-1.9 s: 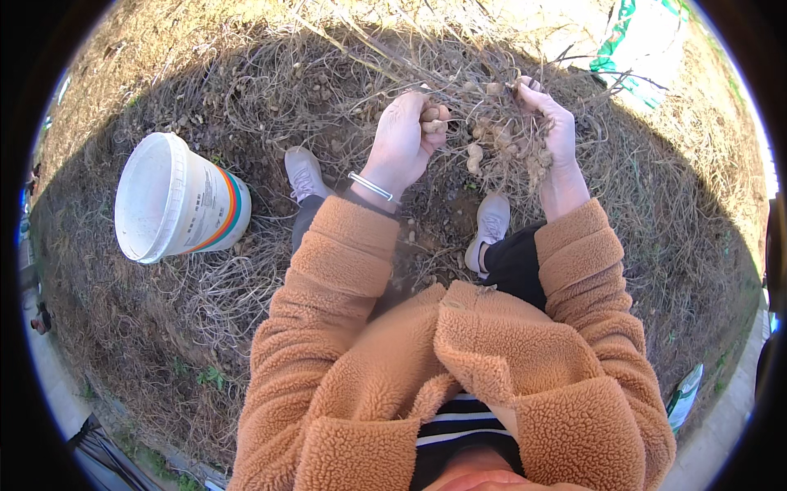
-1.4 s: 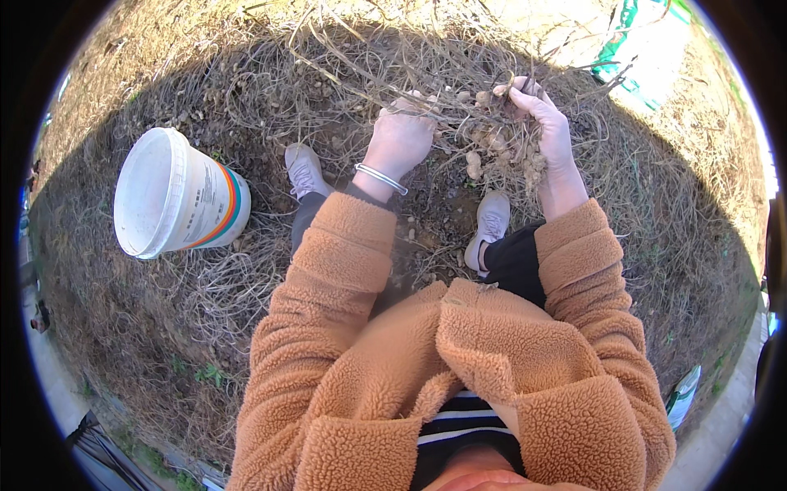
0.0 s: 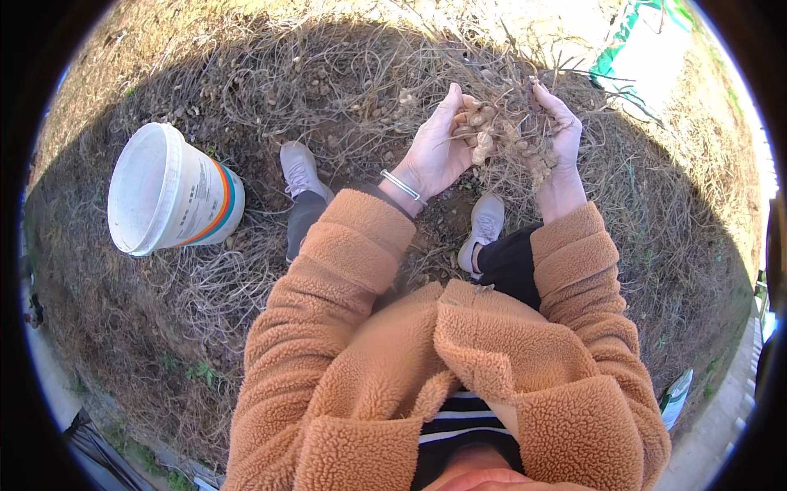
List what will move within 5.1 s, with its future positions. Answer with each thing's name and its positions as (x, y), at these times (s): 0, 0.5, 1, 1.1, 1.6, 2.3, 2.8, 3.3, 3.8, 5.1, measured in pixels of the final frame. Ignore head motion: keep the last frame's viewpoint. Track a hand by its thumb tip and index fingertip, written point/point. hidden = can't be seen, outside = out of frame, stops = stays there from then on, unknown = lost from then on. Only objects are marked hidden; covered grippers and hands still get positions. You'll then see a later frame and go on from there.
dried peanut plant: (514, 119) (513, 121) (499, 125) (504, 131) (523, 124) (509, 122) (512, 130) (500, 109) (497, 112) (530, 117)
handful of peanuts: hidden hidden hidden (451, 154) (467, 149) (458, 147) (147, 165) hidden hidden hidden
left hand: (448, 86)/(479, 102) (481, 108)/(485, 109) (470, 114)/(480, 116) (466, 114)/(477, 120) (464, 121)/(481, 131) (479, 130)/(477, 138) (131, 156)/(144, 156) (469, 129)/(473, 113) (483, 129)/(476, 119) (475, 110)/(483, 100)
right hand: (541, 91)/(528, 81) (534, 88)/(524, 80) (510, 99)/(509, 94) (514, 103)/(509, 93) (543, 96)/(538, 85) (526, 91)/(529, 85) (531, 89)/(525, 81) (523, 82)/(523, 76) (516, 86)/(514, 81) (535, 84)/(486, 72)

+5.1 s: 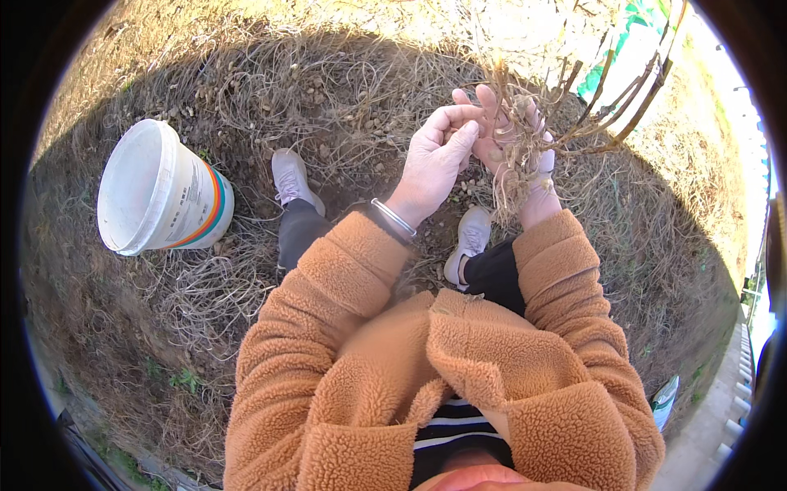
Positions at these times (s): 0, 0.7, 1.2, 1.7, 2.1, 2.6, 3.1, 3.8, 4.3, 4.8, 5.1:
dried peanut plant: (521, 133) (491, 131) (490, 138) (490, 130) (469, 114) (515, 123) (697, 282) (611, 321) hidden hidden hidden
left hand: (472, 125)/(479, 115) (451, 123)/(453, 111) (468, 132)/(459, 128) (487, 181)/(489, 174) (437, 115)/(463, 147) (484, 184)/(486, 171) (443, 151)/(445, 146) (419, 156)/(423, 154) (413, 128)/(418, 125) (427, 133)/(435, 129) (435, 139)/(441, 135)
right hand: (529, 101)/(483, 88) (507, 104)/(485, 102) (514, 103)/(490, 103) (547, 93)/(511, 102) (503, 88)/(493, 94) (549, 99)/(535, 84) (717, 288)/(715, 281) (622, 346)/(619, 342) (510, 156)/(503, 156) (518, 167)/(520, 163) (485, 131)/(495, 100)

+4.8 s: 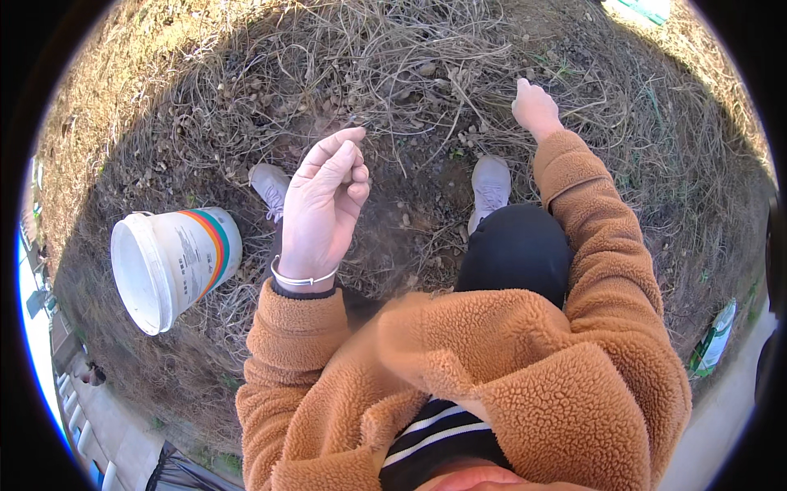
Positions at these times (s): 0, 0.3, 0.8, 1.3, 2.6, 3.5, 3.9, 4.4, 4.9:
dried peanut plant: hidden (458, 72) (485, 31) outside (281, 110) (494, 94) (485, 94) (494, 87) (482, 92)
left hand: (345, 146)/(357, 130) (359, 149)/(371, 133) (353, 143)/(364, 127) (316, 131)/(311, 109) (311, 124)/(331, 132) (305, 106)/(343, 99) (311, 109)/(338, 96) (398, 143)/(424, 134) (374, 108)/(414, 77)
right hand: (524, 99)/(526, 92) (466, 66)/(463, 24) (513, 29)/(515, 15) outside (392, 183)/(455, 51) (499, 90)/(455, 60) (532, 115)/(420, 51) (541, 87)/(437, 64) (540, 122)/(393, 52)

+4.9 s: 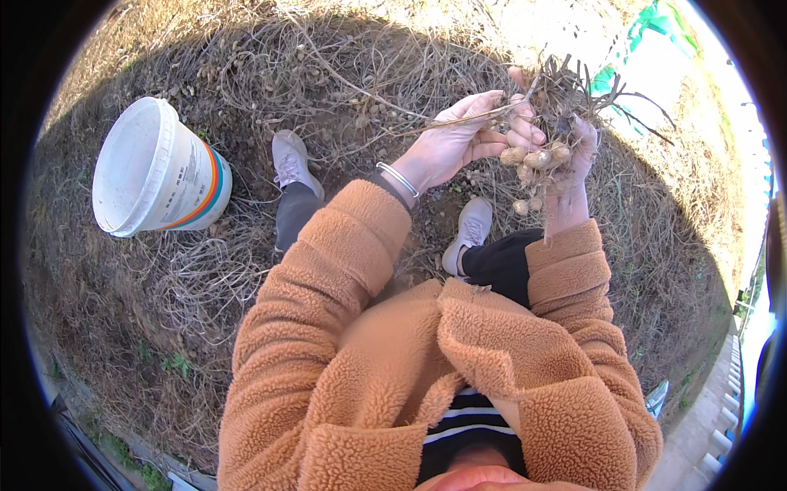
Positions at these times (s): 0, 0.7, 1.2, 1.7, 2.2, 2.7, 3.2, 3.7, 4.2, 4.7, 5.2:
dried peanut plant: (553, 110) (559, 116) (539, 119) (525, 118) (517, 114) (514, 109) (511, 107) (515, 122) (552, 109) (539, 108) (523, 115)
handful of peanuts: hidden hidden (475, 149) (471, 139) (469, 134) (465, 134) (407, 112) (341, 94) (278, 84) hidden hidden
left hand: (485, 100)/(501, 99) (466, 128)/(477, 134) (476, 118)/(491, 120) (475, 104)/(497, 114) (469, 101)/(481, 113) (473, 112)/(481, 114) (484, 120)/(489, 116) (484, 134)/(493, 126) (263, 64)/(278, 53) (141, 117)/(150, 111) (497, 127)/(502, 117)
right hand: (583, 119)/(513, 78) (577, 103)/(546, 89) (557, 100)/(526, 89) (536, 98)/(526, 93) (509, 99)/(516, 82) (495, 101)/(512, 80) (495, 102)/(519, 76) (527, 97)/(522, 95) (563, 95)/(554, 93) (561, 89)/(537, 83) (551, 88)/(516, 82)

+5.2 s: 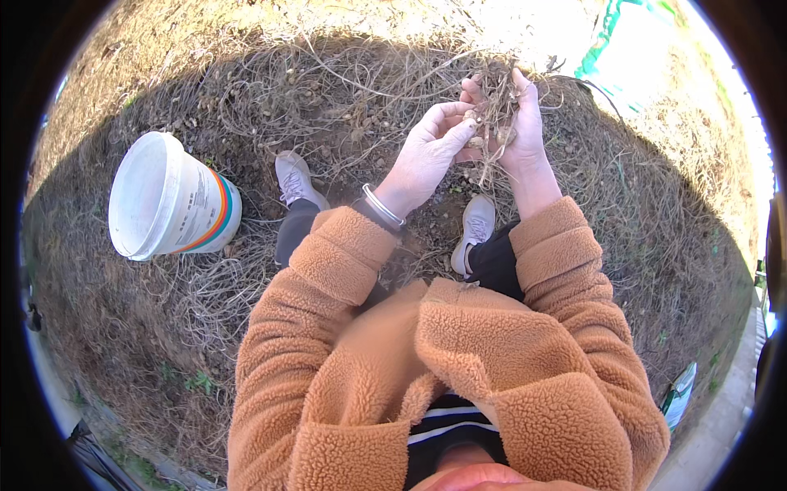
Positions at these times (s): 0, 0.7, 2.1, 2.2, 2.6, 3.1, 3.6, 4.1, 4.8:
dried peanut plant: (496, 104) (491, 113) (540, 99) (563, 98) (684, 314) (671, 387) (664, 440) hidden hidden
handful of peanuts: hidden hidden hidden hidden (397, 130) (368, 136) (350, 133) (350, 135) (393, 134)
left hand: (468, 119)/(473, 109) (461, 128)/(478, 122) (464, 145)/(471, 159) (450, 134)/(458, 147) (399, 116)/(411, 113) (378, 122)/(388, 121) (360, 119)/(368, 120) (352, 117)/(362, 114) (395, 114)/(403, 111)
right hand: (517, 73)/(483, 73) (496, 81)/(467, 93) (548, 76)/(524, 72) (578, 85)/(554, 79) (695, 315)/(688, 305) (685, 383)/(676, 378) (677, 438)/(668, 435) (656, 390)/(654, 394) (498, 145)/(512, 128)

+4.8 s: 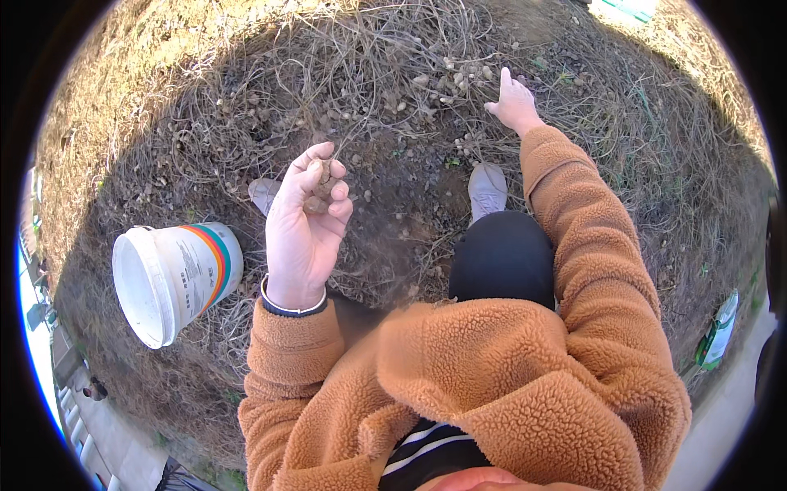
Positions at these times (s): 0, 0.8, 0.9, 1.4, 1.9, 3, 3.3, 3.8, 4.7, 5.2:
dried peanut plant: (498, 80) hidden hidden hidden (358, 105) (466, 107) (468, 112) (463, 107) (465, 109) (453, 97)
handful of peanuts: (320, 190) (303, 193) (297, 191) (125, 272) hidden hidden hidden hidden hidden hidden
left hand: (310, 164)/(324, 147) (288, 164)/(299, 153) (279, 163)/(290, 154) (109, 270)/(114, 262) (268, 277)/(187, 172) (303, 184)/(319, 143) (349, 163)/(415, 162) (369, 166)/(414, 158) (385, 174)/(426, 159) (375, 145)/(389, 159)

